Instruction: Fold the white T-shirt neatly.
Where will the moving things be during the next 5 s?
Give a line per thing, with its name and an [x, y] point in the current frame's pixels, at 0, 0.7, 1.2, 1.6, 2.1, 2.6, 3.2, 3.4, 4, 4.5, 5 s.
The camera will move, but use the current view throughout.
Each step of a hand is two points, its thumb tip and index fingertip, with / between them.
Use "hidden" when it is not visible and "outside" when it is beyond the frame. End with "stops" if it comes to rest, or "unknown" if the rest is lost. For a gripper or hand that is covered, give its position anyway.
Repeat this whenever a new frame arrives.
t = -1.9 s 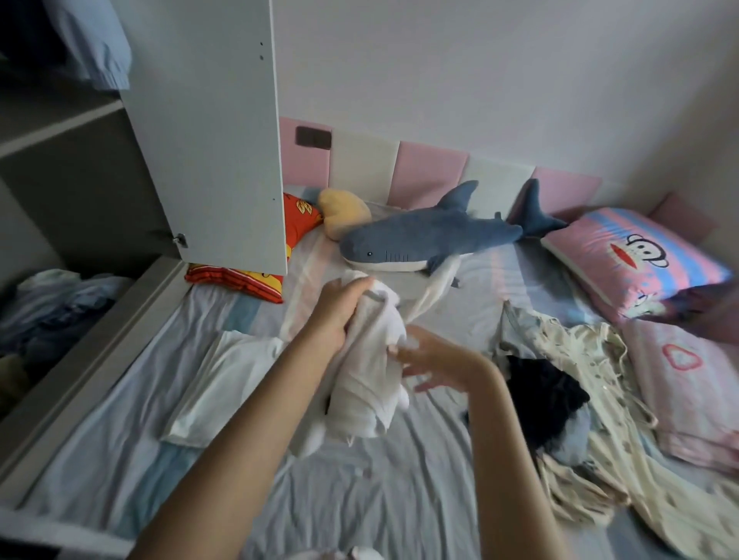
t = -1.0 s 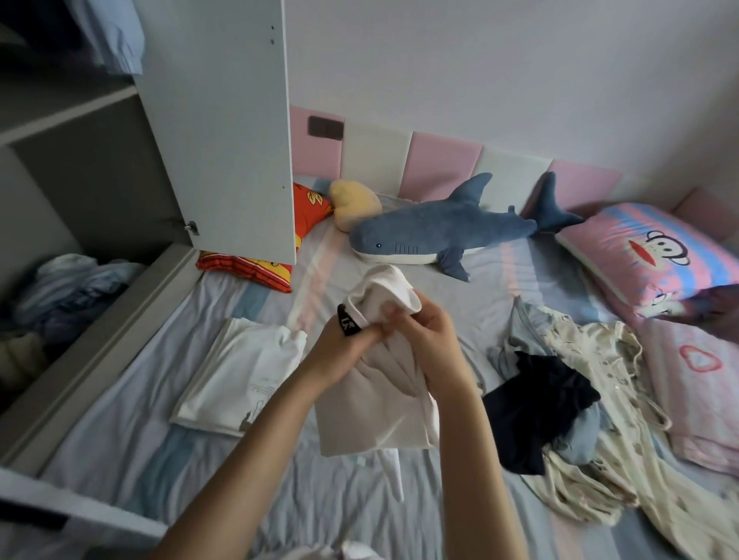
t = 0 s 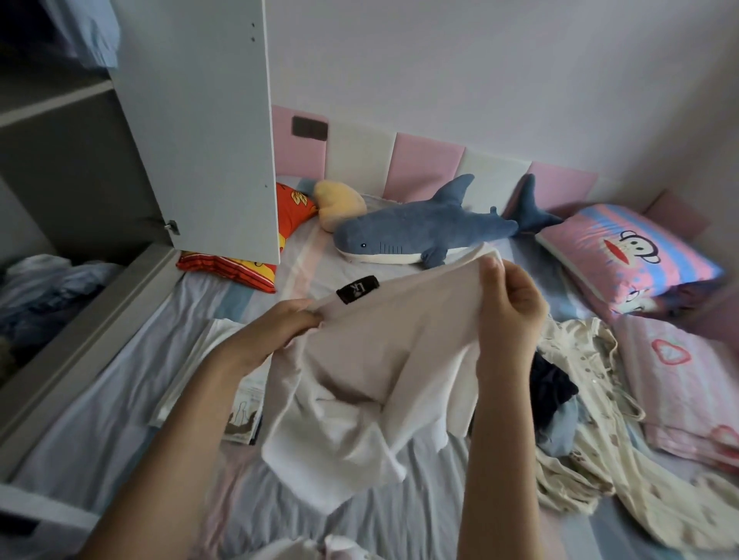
white T-shirt with grey CK logo: [375, 381] [396, 369] [371, 360] [342, 361] [368, 346] [391, 315] [369, 413] [381, 402] [409, 209] [411, 267] [370, 381]
left hand: [336, 320]/[334, 323] [301, 311]/[292, 317] [284, 294]/[290, 300] [293, 271]/[281, 256] [263, 229]/[266, 232] [273, 223]/[272, 220] [312, 333]/[287, 318] [290, 328]/[295, 305] [330, 59]/[336, 64] [321, 232]/[328, 231] [279, 429]/[282, 431]
right hand: [492, 258]/[481, 280] [493, 238]/[487, 248] [505, 259]/[494, 253] [444, 332]/[460, 316] [508, 284]/[503, 279] [546, 278]/[541, 280] [453, 383]/[462, 387] [510, 389]/[511, 378] [565, 166]/[583, 153] [513, 277]/[515, 275] [462, 483]/[461, 486]

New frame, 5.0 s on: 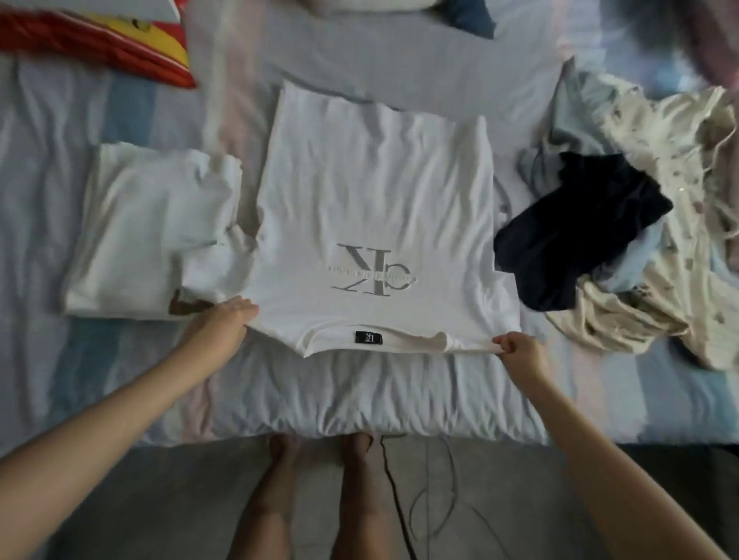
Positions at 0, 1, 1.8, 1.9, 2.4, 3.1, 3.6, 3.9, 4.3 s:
white T-shirt with grey CK logo: [372, 225] [374, 259] [374, 259] [377, 265] [374, 259] [374, 251] stops
left hand: [237, 324]/[246, 320] [345, 331]/[356, 293] [357, 138]/[356, 109] [357, 138]/[355, 109] [356, 138]/[355, 110] [355, 139]/[356, 110] [352, 139]/[352, 112] [294, 145]/[300, 116] [284, 119]/[279, 89]
right hand: [507, 357]/[507, 362] [389, 319]/[389, 292] [457, 142]/[477, 127] [487, 150]/[508, 156] [509, 148]/[519, 145] [470, 147]/[496, 133] [370, 140]/[383, 121] [372, 141]/[385, 121] [363, 137]/[383, 119]

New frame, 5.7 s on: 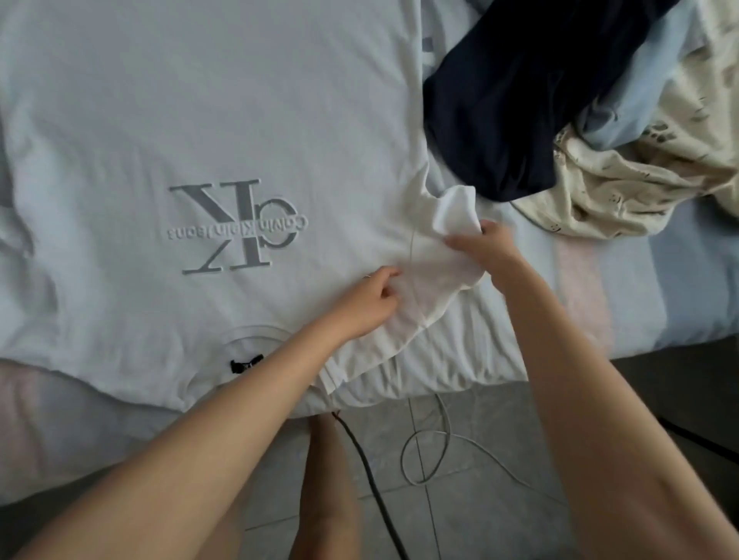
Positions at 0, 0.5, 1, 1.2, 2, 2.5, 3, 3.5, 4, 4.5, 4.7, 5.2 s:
white T-shirt with grey CK logo: [231, 162] [224, 160] [224, 173] [222, 172] [220, 176] [221, 174] [223, 169] [223, 169] [223, 169] [223, 169] [223, 169] [211, 148]
left hand: [395, 296]/[401, 270] [328, 229]/[379, 234] [377, 306]/[360, 300] [370, 318]/[362, 311] [320, 287]/[312, 295] [286, 255]/[276, 250] [365, 306]/[312, 237] [351, 301]/[314, 234] [363, 232]/[356, 175] [289, 312]/[288, 268] [230, 360]/[231, 313] outside
right hand: [444, 239]/[456, 233] [391, 245]/[364, 225] [363, 212]/[369, 200] [382, 206]/[377, 204] [366, 199]/[360, 193] [363, 175]/[356, 157] [356, 252]/[340, 213] [331, 295]/[340, 250] [372, 228]/[385, 187] [350, 330]/[376, 295] [368, 324]/[417, 297] [113, 296]/[108, 259]

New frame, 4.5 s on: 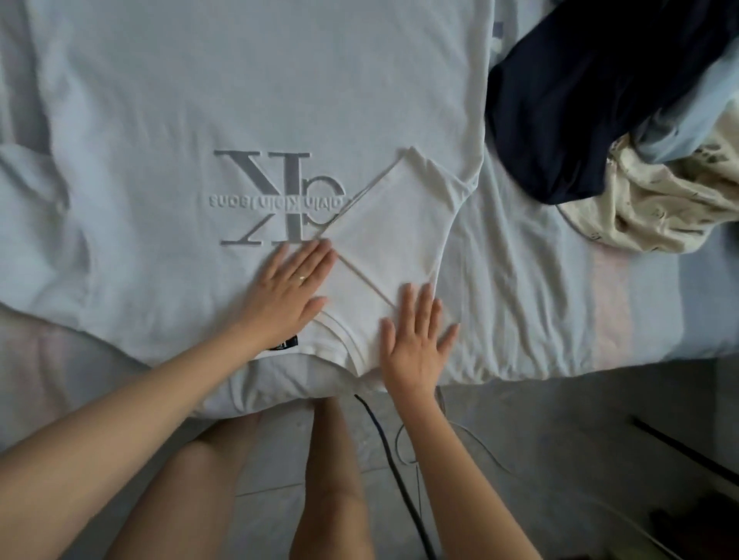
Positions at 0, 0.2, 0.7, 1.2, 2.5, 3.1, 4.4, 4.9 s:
white T-shirt with grey CK logo: [277, 139] [277, 139] [270, 116] [222, 116] [286, 124] [284, 131] stops
left hand: [325, 296]/[328, 250] [263, 339]/[266, 291] [9, 263]/[9, 263] [35, 288]/[34, 299] [111, 167]/[103, 153] [66, 173]/[40, 143] [111, 346]/[171, 311] [131, 335]/[170, 298]
right hand: [386, 320]/[414, 288] [405, 316]/[457, 294] [149, 262]/[143, 223] [119, 312]/[107, 306] [227, 256]/[235, 253] [198, 227]/[216, 202] [387, 342]/[390, 293] [418, 343]/[394, 297]

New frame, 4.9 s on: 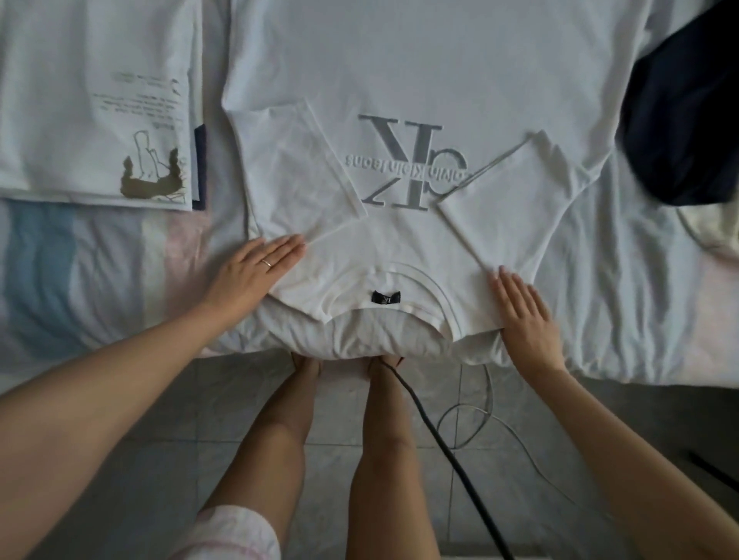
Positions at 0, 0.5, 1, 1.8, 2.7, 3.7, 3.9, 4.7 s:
white T-shirt with grey CK logo: [421, 115] [422, 111] [403, 218] [412, 172] [411, 146] [406, 145] [363, 140] [325, 128]
left hand: [266, 266]/[303, 240] [269, 240]/[307, 242] [234, 345]/[242, 363] [288, 37]/[282, 30] [239, 193]/[228, 215] [227, 210]/[207, 206] [228, 214]/[227, 203] [216, 208]/[211, 222]
right hand: [514, 318]/[499, 271] [520, 305]/[486, 278] [534, 394]/[520, 396] [542, 68]/[557, 77] [563, 237]/[560, 248] [565, 235]/[563, 241] [473, 148]/[456, 152] [377, 252]/[379, 206]

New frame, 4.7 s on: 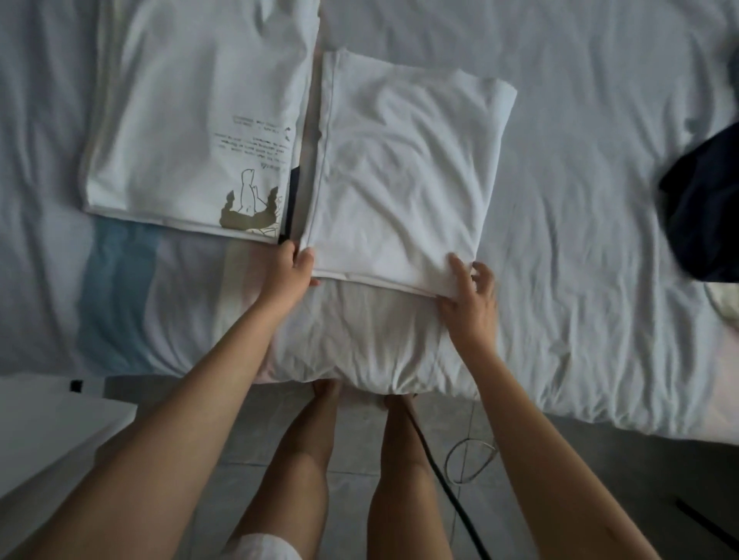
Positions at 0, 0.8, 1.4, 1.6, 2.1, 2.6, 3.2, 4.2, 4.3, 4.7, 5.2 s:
white T-shirt with grey CK logo: [402, 179] [445, 154] outside [427, 129] [403, 224] [403, 224] [403, 224] [405, 204] [406, 208] [415, 222] outside
left hand: [307, 247]/[305, 261] [346, 75]/[337, 98] outside [328, 194]/[324, 191] [328, 292]/[310, 261] [369, 285]/[342, 242] [387, 279]/[356, 237] [342, 291]/[284, 262] [342, 287]/[287, 261] [338, 246]/[334, 238] outside
right hand: [447, 300]/[454, 259] [609, 137]/[586, 114] [619, 95]/[612, 73] [502, 261]/[491, 249] [463, 303]/[462, 276] [442, 139]/[446, 92] [388, 170]/[373, 129] [438, 281]/[478, 268] [440, 307]/[470, 290] [481, 292]/[484, 277] outside

